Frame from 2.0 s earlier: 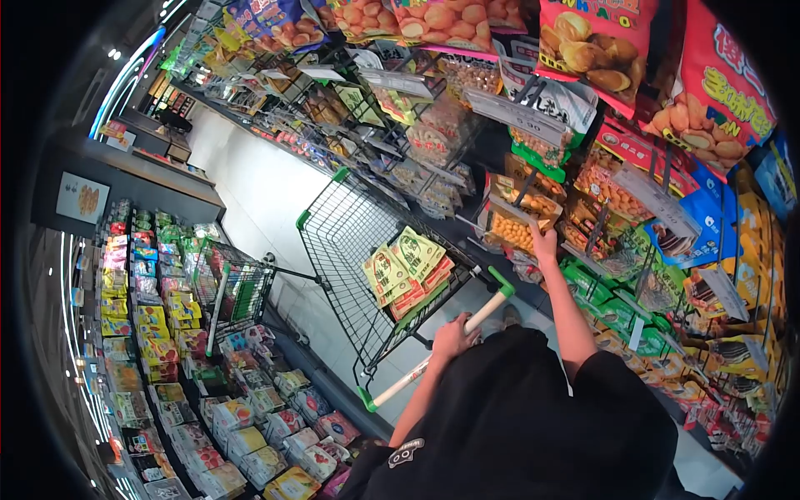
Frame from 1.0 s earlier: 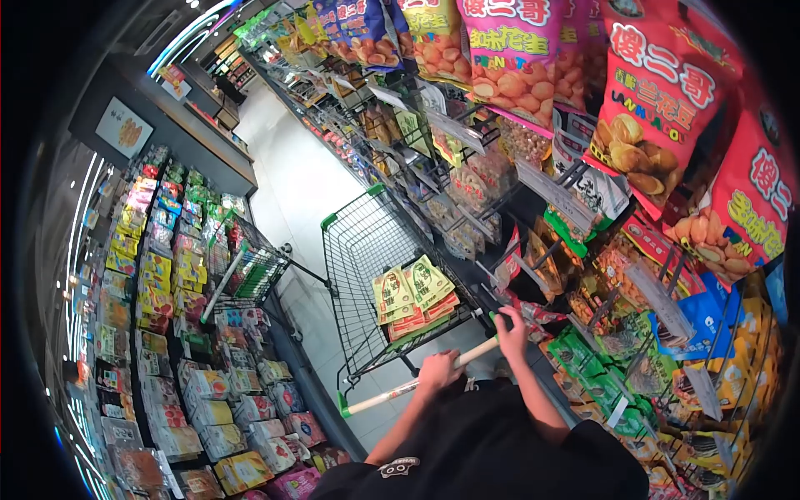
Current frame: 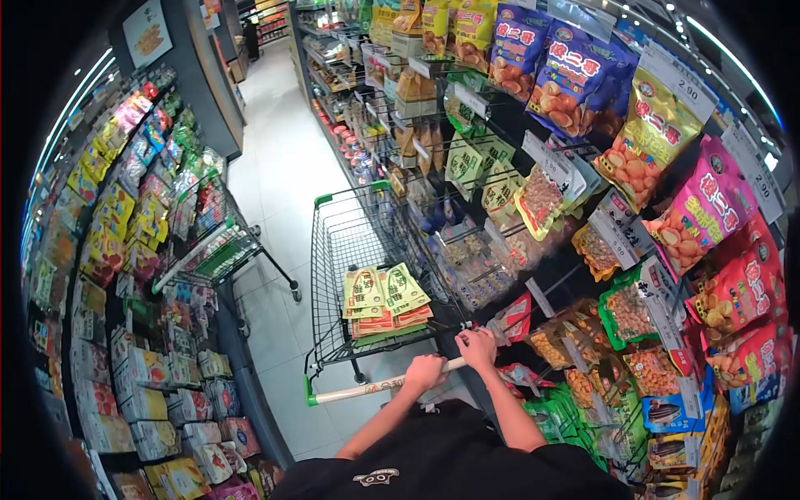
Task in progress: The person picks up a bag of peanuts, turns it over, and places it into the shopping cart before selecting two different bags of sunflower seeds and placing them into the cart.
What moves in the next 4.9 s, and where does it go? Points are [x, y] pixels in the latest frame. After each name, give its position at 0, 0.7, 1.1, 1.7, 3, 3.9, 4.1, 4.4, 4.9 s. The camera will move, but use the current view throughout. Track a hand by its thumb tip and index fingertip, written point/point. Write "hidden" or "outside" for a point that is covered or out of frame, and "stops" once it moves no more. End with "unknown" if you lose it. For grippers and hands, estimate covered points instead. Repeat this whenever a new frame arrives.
wire shopping cart with green trim: [372, 281] [366, 259] [369, 251] [375, 245] [356, 242] stops
clear bag of in-shell peanuts: hidden hidden hidden [519, 254] [452, 263] [434, 260] [418, 265] [411, 256] [411, 277]
left hand: [447, 373]/[442, 367] [431, 344]/[425, 339] [431, 339]/[421, 334] [430, 332]/[420, 329] [409, 294]/[407, 289] [402, 284]/[406, 273] [417, 280]/[412, 272] [402, 268]/[404, 265] [401, 291]/[424, 299]
right hand: [457, 337]/[462, 338] [440, 309]/[446, 313] [439, 302]/[444, 304] [517, 258]/[534, 260] [478, 267]/[471, 263] [456, 256]/[452, 254] [436, 249]/[432, 249] [467, 245]/[431, 240] [435, 271]/[419, 269]

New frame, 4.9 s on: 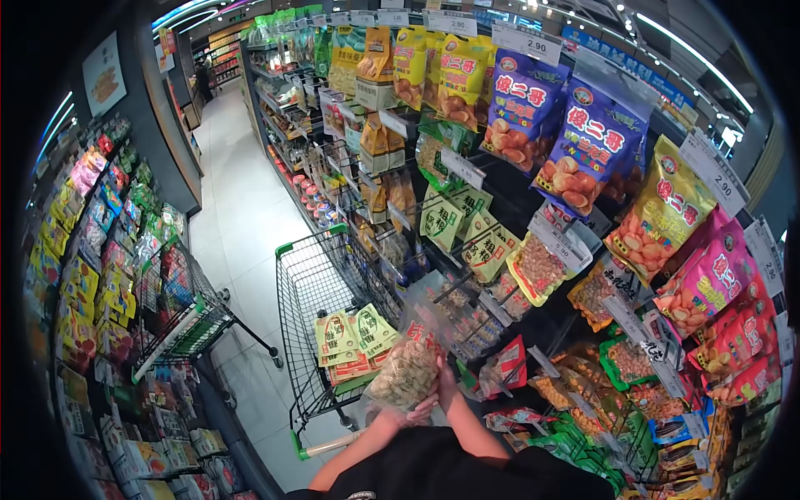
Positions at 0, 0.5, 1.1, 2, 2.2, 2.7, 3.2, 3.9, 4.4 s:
clear bag of in-shell peanuts: [410, 362] [437, 342] [413, 358] [371, 392] [371, 383] [338, 335] [342, 370] [336, 374] [329, 402]
left hand: [403, 380]/[427, 381] [348, 348]/[382, 340] [400, 367]/[396, 353] [351, 389]/[348, 375] [350, 382]/[351, 386] [339, 348]/[336, 352] [346, 385]/[338, 388] [358, 379]/[360, 376] [425, 389]/[417, 377]
right hand: [436, 356]/[416, 351] [460, 336]/[449, 329] [435, 353]/[431, 345] [399, 406]/[387, 383] [398, 389]/[386, 370] [407, 372]/[409, 368] [409, 367]/[410, 364] [419, 362]/[418, 361] [434, 380]/[434, 380]

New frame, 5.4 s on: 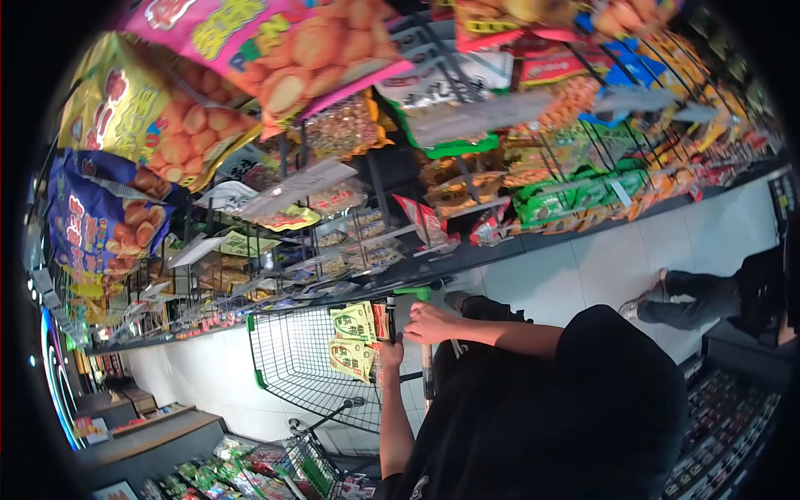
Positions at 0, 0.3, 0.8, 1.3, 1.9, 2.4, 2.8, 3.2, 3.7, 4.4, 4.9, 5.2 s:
wire shopping cart with green trim: [331, 360] [345, 361] [358, 378] [373, 369] [391, 357] [410, 349] [430, 349] [432, 357] [429, 363] [440, 351] stops
gold foil bag of beans: [502, 162] [502, 162] [502, 162] [502, 162] [502, 162] [515, 173] [514, 180] [527, 194] [547, 238] [506, 262] [513, 274] [515, 274]
left hand: [398, 333]/[396, 341] [412, 327]/[405, 333] [424, 331]/[418, 338] [437, 331]/[428, 340] [463, 319]/[452, 329] [492, 312]/[477, 317] [513, 303]/[500, 320] [517, 305]/[503, 317] [524, 307]/[515, 311] [535, 300]/[520, 298] [538, 308]/[519, 301] [543, 304]/[520, 298]
right hand: [407, 336]/[417, 332] [422, 334]/[434, 331] [440, 344]/[448, 339] [464, 341]/[469, 337] [554, 183]/[562, 178] [534, 175]/[530, 173] [536, 182]/[537, 188] [550, 191]/[543, 189] [556, 239]/[544, 244] [523, 252]/[515, 254] [527, 260]/[518, 257] [532, 256]/[519, 266]

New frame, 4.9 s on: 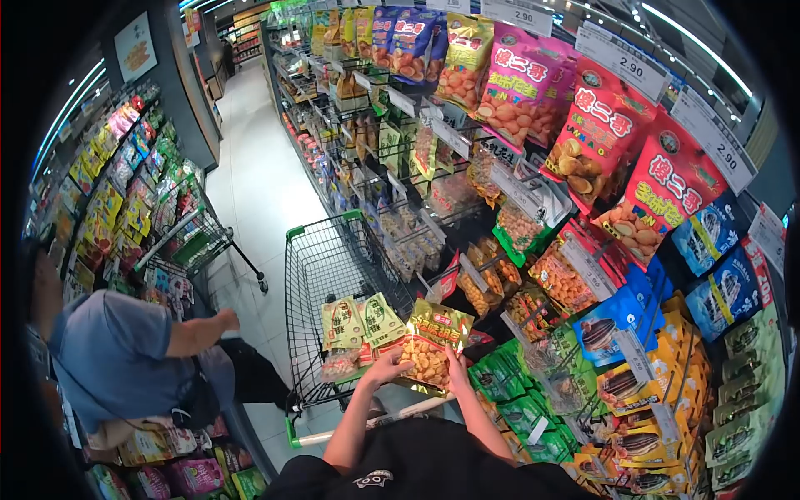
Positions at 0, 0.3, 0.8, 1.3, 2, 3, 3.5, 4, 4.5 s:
gold foil bag of beans: [431, 345] [433, 345] [410, 345] [435, 365] [429, 333] [407, 358] [352, 361] [348, 349] [334, 340]
left hand: [413, 365]/[412, 352] [418, 366]/[415, 351] [386, 354]/[415, 350] [415, 369]/[442, 367] [417, 361]/[417, 345] [381, 365]/[391, 347] [342, 360]/[349, 354] [325, 338]/[328, 332] [307, 333]/[308, 325]
right hand: [448, 346]/[447, 343] [453, 344]/[441, 343] [455, 343]/[433, 336] [440, 343]/[425, 340] [440, 331]/[440, 328] [425, 355]/[412, 346] [414, 360]/[420, 350] stops

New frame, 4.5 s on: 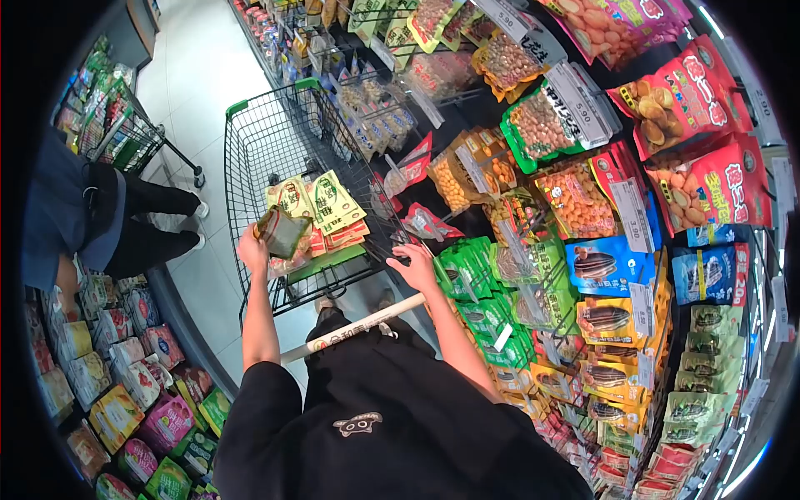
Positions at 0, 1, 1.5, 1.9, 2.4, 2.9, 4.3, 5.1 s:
wire shopping cart with green trim: [306, 200] [320, 212] [339, 219] [346, 219] [350, 257] [354, 298] [447, 413] [463, 446]
gold foil bag of beans: [282, 232] [292, 247] [299, 254] stops
left hand: [257, 235]/[258, 225] [354, 266]/[351, 262] [390, 283]/[389, 262] [391, 281]/[387, 266] [405, 305]/[393, 293] [414, 336]/[401, 326] [475, 426]/[465, 420] [487, 449]/[478, 444]
right hand: [389, 261]/[396, 250] [406, 267]/[409, 258] [435, 290]/[432, 283] [431, 304]/[431, 298] [438, 326]/[440, 325] [447, 357]/[449, 361] [504, 443]/[502, 444] [515, 463]/[513, 464]

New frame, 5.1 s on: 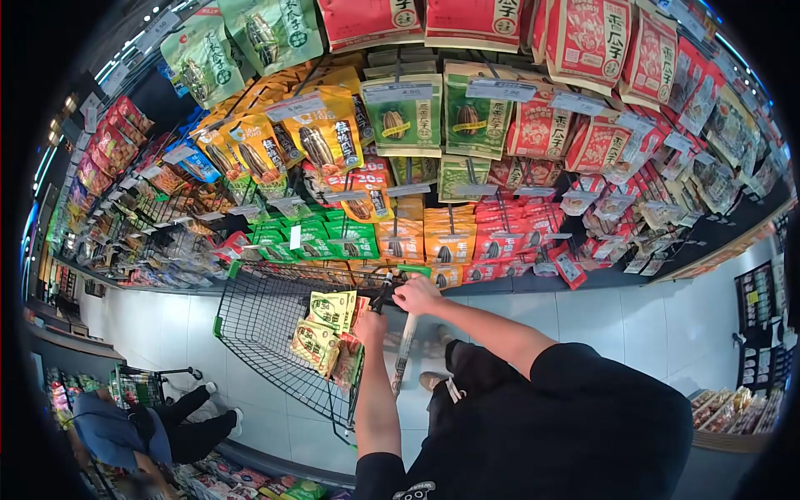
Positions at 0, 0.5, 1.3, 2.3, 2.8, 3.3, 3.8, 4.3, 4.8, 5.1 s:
wire shopping cart with green trim: [306, 331] [343, 324] [421, 322] [496, 346] [510, 342] [537, 325] [555, 321] [554, 323] [550, 317] [557, 313]
left hand: [380, 316]/[372, 320] [405, 314]/[394, 323] [467, 314]/[454, 321] [535, 330]/[523, 335] [560, 329]/[547, 337] [574, 312]/[562, 319] [593, 297]/[581, 302] [595, 301]/[584, 308] [586, 298]/[575, 307] [587, 294]/[576, 304]
right hand: [393, 298]/[406, 300] [424, 299]/[434, 303] [497, 303]/[503, 305] [572, 316]/[575, 318] [619, 285]/[615, 289] [677, 179]/[674, 168] [648, 154]/[639, 139] [640, 169]/[633, 160] [673, 195]/[674, 181] [666, 240]/[665, 232]

